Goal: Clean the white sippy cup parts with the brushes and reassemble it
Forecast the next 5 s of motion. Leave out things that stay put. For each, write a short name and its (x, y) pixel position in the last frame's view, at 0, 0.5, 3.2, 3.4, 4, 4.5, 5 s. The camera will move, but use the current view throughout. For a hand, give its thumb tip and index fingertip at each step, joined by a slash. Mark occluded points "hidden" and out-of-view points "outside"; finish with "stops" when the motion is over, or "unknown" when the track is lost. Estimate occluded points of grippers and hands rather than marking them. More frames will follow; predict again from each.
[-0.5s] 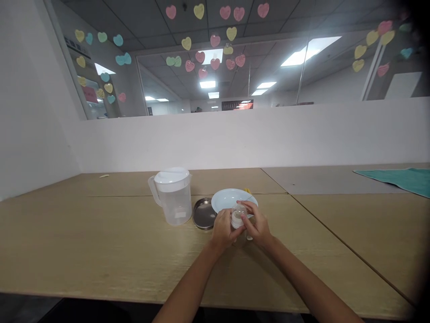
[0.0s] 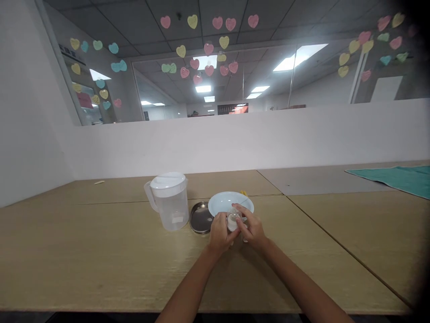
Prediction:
left hand: (239, 225)/(232, 221) (243, 235)/(232, 214) (265, 203)/(246, 165) (231, 207)/(226, 195) (248, 241)/(231, 206) (247, 238)/(232, 206) (244, 236)/(233, 208)

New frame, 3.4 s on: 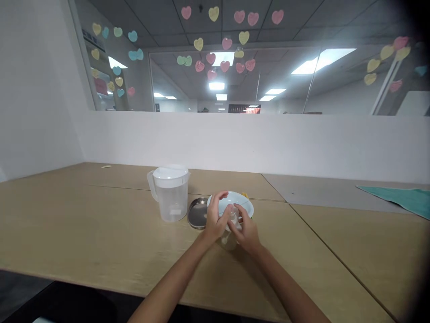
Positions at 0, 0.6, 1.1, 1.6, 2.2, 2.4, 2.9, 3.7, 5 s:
clear dome cap: (234, 217) (234, 217) (235, 216) (235, 216) (245, 208) (239, 209) (236, 208) stops
left hand: (229, 206)/(226, 194) (243, 242)/(230, 205) (242, 239)/(231, 205) (239, 237)/(232, 207) (243, 237)/(233, 210) (242, 237)/(233, 211) (242, 237)/(233, 212) (240, 234)/(232, 209) (243, 234)/(232, 207)
right hand: (230, 221)/(234, 206) (231, 221)/(238, 208) (234, 221)/(238, 207) (234, 221)/(238, 206) (248, 209)/(246, 197) (247, 217)/(237, 204) (247, 210)/(241, 204) (235, 223)/(239, 197) (236, 218)/(235, 210)

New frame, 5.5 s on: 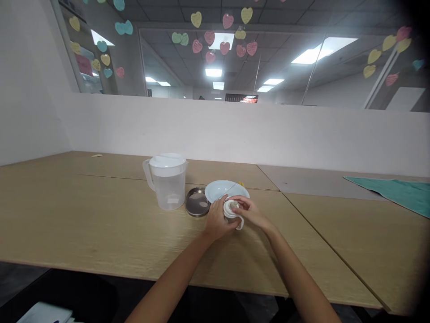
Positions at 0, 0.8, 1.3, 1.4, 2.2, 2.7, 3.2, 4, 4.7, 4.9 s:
white screw collar with spout: (231, 207) (264, 183) (261, 186) (263, 185) (237, 198) (240, 197) (238, 199) (234, 217) (214, 198) (215, 200)
thin weighted straw: hidden (252, 185) (250, 188) (252, 186) hidden hidden (246, 192) (245, 208) (241, 198) hidden
left hand: (239, 220)/(228, 195) (240, 221)/(229, 196) (240, 221)/(229, 196) (240, 221)/(229, 196) (239, 221)/(230, 197) (240, 221)/(229, 195) (219, 207)/(217, 197) (237, 223)/(237, 208) (217, 200)/(211, 193) (218, 201)/(214, 193)
right hand: (235, 206)/(231, 198) (267, 185)/(268, 183) (266, 187)/(264, 186) (267, 186)/(266, 186) (235, 199)/(238, 193) (239, 197)/(239, 190) (242, 196)/(240, 198) (242, 212)/(237, 210) (239, 198)/(242, 198) (239, 198)/(240, 203)

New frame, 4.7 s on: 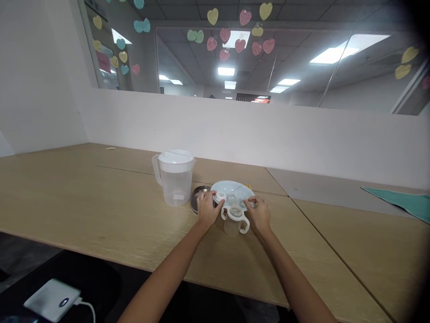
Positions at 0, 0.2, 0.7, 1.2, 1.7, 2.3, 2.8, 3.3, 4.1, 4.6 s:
translucent pitcher with white lid: (177, 178) (177, 178) (177, 178) (176, 176) (189, 171) (194, 179) (191, 173) (208, 185) (179, 174) (175, 176)
left hand: (222, 200)/(217, 192) (223, 200)/(220, 193) (219, 197)/(219, 192) (188, 186)/(156, 180) (193, 188)/(170, 173) (197, 193)/(186, 177) (196, 193)/(168, 176) (201, 200)/(187, 182) (189, 188)/(161, 179) (187, 188)/(159, 180)
right hand: (245, 199)/(248, 200) (245, 199)/(246, 205) (245, 208)/(240, 208) (234, 217)/(230, 204) (233, 216)/(229, 204) (233, 216)/(230, 204) (232, 216)/(229, 203) (231, 215)/(230, 205) (231, 216)/(228, 204) (243, 206)/(241, 196)

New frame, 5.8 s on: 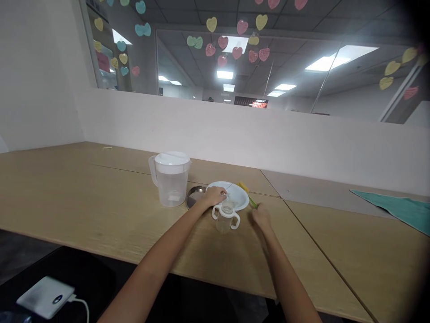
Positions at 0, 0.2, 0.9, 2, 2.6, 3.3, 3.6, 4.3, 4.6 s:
thin weighted straw: hidden hidden (219, 191) (206, 189) (198, 184) (200, 188) (202, 198) hidden hidden
yellow sponge brush with green handle: (249, 196) (251, 195) (241, 185) (230, 191) (229, 197) (237, 192) (244, 191) (249, 197) (244, 200)
left hand: (225, 196)/(226, 195) (228, 201)/(225, 202) (220, 193)/(220, 189) (210, 190)/(204, 182) (198, 186)/(190, 179) (201, 190)/(197, 183) (202, 198)/(203, 192) (205, 195)/(209, 194) (213, 196)/(214, 196)
right hand: (257, 212)/(254, 209) (257, 210)/(256, 207) (251, 196)/(249, 198) (244, 198)/(242, 202) (240, 198)/(240, 205) (250, 195)/(248, 199) (257, 195)/(256, 197) (263, 195)/(261, 194) (262, 199)/(260, 196)

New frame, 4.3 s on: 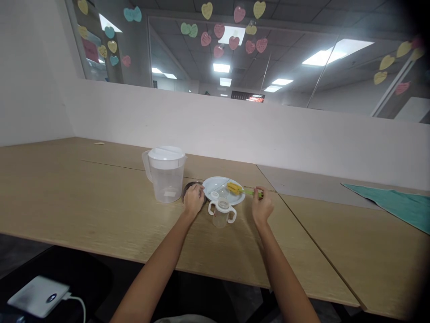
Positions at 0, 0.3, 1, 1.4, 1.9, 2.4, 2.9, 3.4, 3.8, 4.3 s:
clear dome cap: hidden hidden hidden hidden hidden (212, 187) (217, 177) (198, 181) (198, 190) (191, 190)
yellow sponge brush with green handle: (245, 191) (240, 194) (234, 195) (231, 192) (232, 193) (229, 192) (235, 184) (240, 185) stops
left hand: (201, 190)/(205, 189) (209, 191)/(210, 192) (209, 192)/(210, 192) (209, 192)/(210, 192) (214, 189)/(213, 182) (215, 194)/(214, 186) (219, 178)/(216, 170) (201, 183)/(200, 173) (193, 193)/(197, 181) (212, 187)/(215, 185)
right hand: (258, 189)/(257, 188) (257, 193)/(256, 190) (251, 191)/(249, 190) (247, 190)/(243, 189) (245, 190)/(242, 190) (244, 190)/(240, 191) (253, 186)/(251, 183) (259, 189)/(256, 189) (259, 191)/(257, 190) (256, 192)/(256, 190)

